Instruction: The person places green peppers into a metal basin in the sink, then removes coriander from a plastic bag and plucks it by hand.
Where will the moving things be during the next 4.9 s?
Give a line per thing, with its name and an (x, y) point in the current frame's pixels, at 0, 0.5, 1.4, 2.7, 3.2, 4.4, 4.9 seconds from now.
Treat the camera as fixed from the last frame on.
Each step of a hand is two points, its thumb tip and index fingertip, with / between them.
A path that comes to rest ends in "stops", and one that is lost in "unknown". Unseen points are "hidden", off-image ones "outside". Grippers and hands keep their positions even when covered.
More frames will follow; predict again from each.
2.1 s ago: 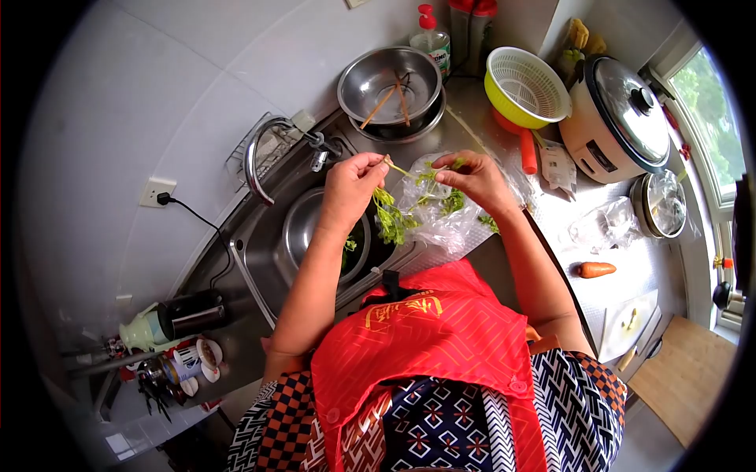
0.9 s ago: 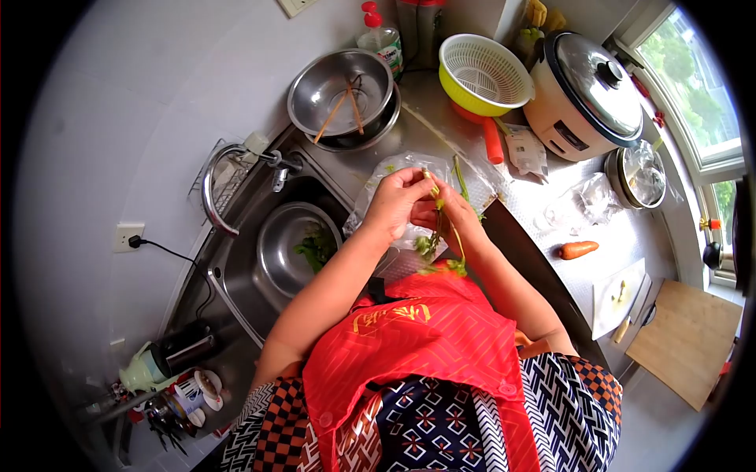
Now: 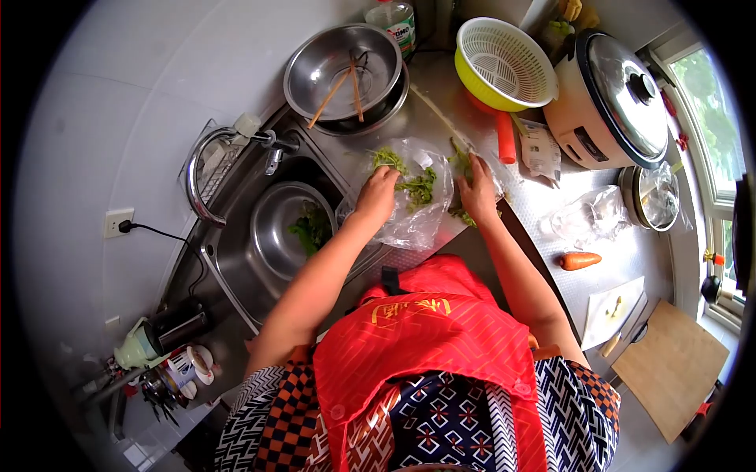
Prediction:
coriander sprig: (463, 183) (467, 216) stops
coriander sprig: (413, 184) (410, 185) (393, 210) (354, 168) (358, 173) (360, 169) (359, 189)
left hand: (392, 189)/(398, 173) (403, 192)/(402, 190) (373, 186)/(379, 170) (291, 147)/(296, 149) (297, 153)/(299, 155) (315, 158)/(306, 162) (308, 157)/(301, 169)
right hand: (464, 174)/(474, 152) (415, 194)/(412, 187) (391, 186)/(381, 183) (402, 174)/(394, 158) (391, 173)/(389, 177) (378, 189)/(378, 183) (401, 201)/(396, 196)

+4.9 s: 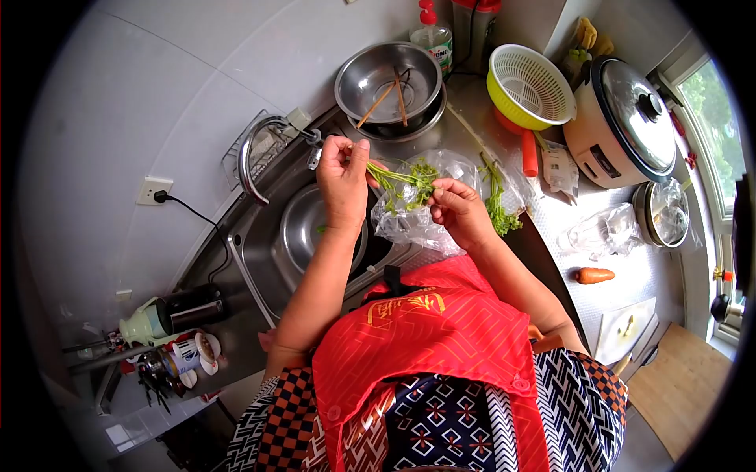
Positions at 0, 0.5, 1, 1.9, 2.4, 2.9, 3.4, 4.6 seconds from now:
coriander sprig: (402, 181) (405, 197) (381, 212) (380, 232) (371, 212) (367, 208) (390, 201) (489, 188)
left hand: (366, 140)/(357, 150) (384, 148)/(375, 155) (379, 149)/(369, 160) (389, 166)/(380, 172) (359, 150)/(355, 163) (334, 146)/(332, 160) (332, 154)/(333, 163) (383, 174)/(384, 169)
right hand: (439, 192)/(434, 187) (425, 193)/(423, 186) (432, 189)/(428, 197) (468, 167)/(468, 171) (419, 214)/(422, 202) (382, 236)/(384, 238) (420, 219)/(423, 223) (485, 188)/(488, 185)

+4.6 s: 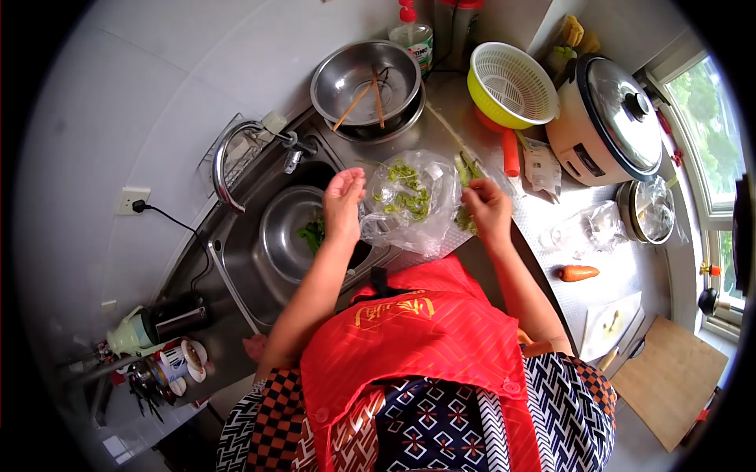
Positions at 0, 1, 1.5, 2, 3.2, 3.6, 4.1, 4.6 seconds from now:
clear plastic bag: (410, 201) (402, 207) (394, 206) (400, 208) (241, 419) (219, 437) (217, 446) (210, 462)
left hand: (360, 179)/(360, 173) (370, 197)/(367, 196) (347, 192)/(345, 193) (366, 205)/(369, 200) (244, 393)/(245, 391) (236, 421)/(239, 420) (226, 441)/(229, 436) (214, 461)/(214, 457)
right hand: (465, 191)/(468, 187) (398, 178)/(394, 172) (435, 213)/(432, 211) (419, 244)/(402, 222) (263, 384)/(260, 392) (235, 412)/(233, 416) (224, 421)/(222, 423) (222, 446)/(224, 450)

